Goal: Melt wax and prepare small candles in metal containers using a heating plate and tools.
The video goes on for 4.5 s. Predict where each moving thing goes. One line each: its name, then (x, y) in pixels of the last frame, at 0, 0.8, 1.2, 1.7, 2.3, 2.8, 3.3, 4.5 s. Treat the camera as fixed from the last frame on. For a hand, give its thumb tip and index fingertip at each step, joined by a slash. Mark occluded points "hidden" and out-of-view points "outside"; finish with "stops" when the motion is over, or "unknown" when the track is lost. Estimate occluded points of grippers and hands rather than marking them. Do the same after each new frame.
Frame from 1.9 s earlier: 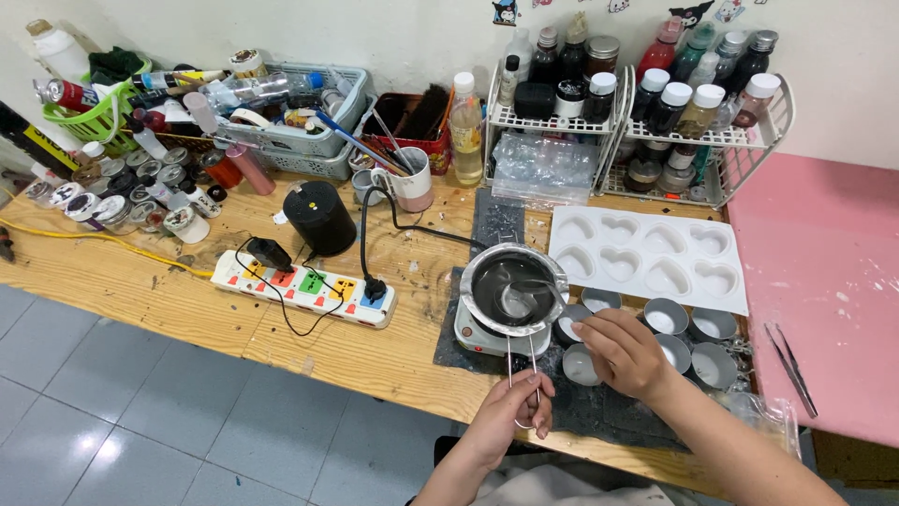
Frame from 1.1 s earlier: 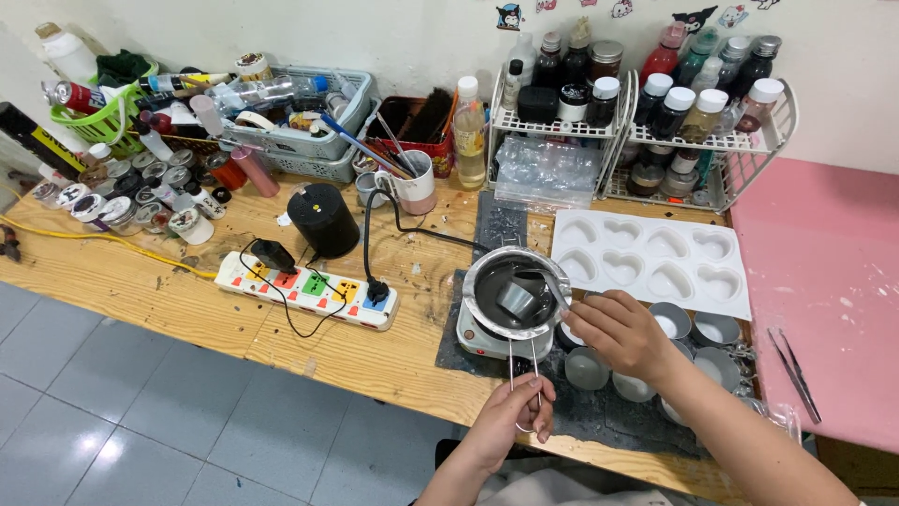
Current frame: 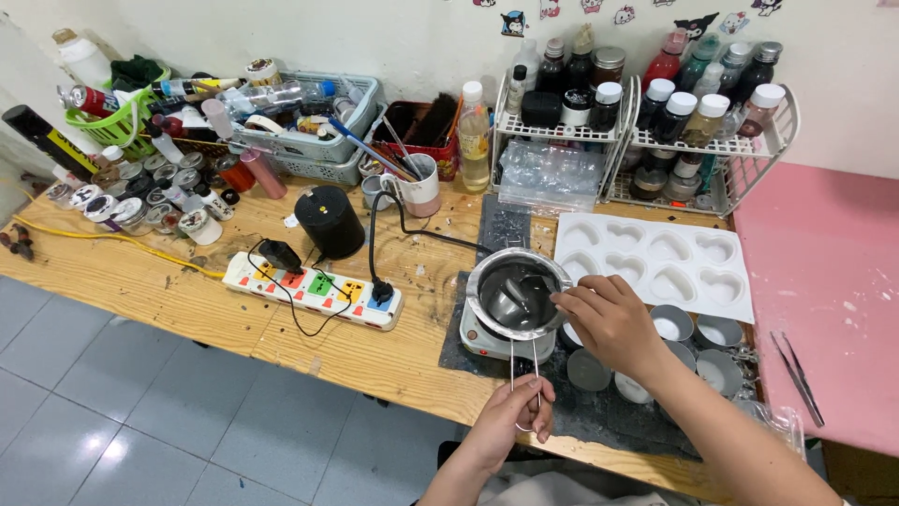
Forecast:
metal stirring spoon: (544, 285) (550, 287) (553, 290) (548, 297) (559, 294) (566, 290) stops
metal tweezers: (798, 379) (798, 379) (798, 379) (798, 379) (798, 379) (798, 379) (781, 335) (548, 298)
left hand: (535, 378)/(547, 399) (536, 379)/(547, 400) (534, 378)/(546, 399) (531, 378)/(542, 400) (525, 379)/(537, 403) (516, 376)/(532, 402) (525, 382)/(538, 406) (537, 380)/(549, 403)
right hand: (564, 310)/(555, 295) (567, 328)/(557, 308) (571, 293)/(565, 286) (567, 299)/(559, 287) (570, 304)/(579, 262) (792, 381)/(827, 376) (778, 354)/(781, 337) (552, 305)/(557, 300)

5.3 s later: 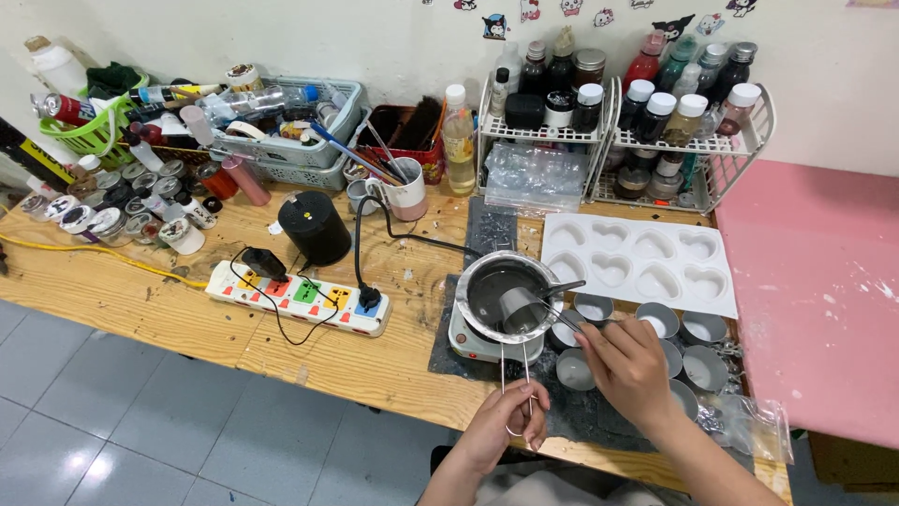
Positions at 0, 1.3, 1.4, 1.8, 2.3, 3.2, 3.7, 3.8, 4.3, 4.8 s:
small metal candle cup: (517, 305) (519, 309) (523, 308) (535, 308) (537, 311) (529, 313) (533, 314) (536, 312) (536, 318) (533, 283)
metal tweezers: (565, 319) (562, 317) (567, 317) (577, 322) (579, 322) (574, 323) (577, 324) (580, 325) (581, 332) (576, 285)
right hand: (579, 338)/(581, 324) (568, 331)/(572, 319) (576, 331)/(580, 320) (585, 335)/(590, 322) (586, 335)/(591, 326) (584, 336)/(584, 323) (588, 339)/(588, 327) (590, 339)/(591, 326) (589, 347)/(593, 334) (582, 296)/(588, 293)

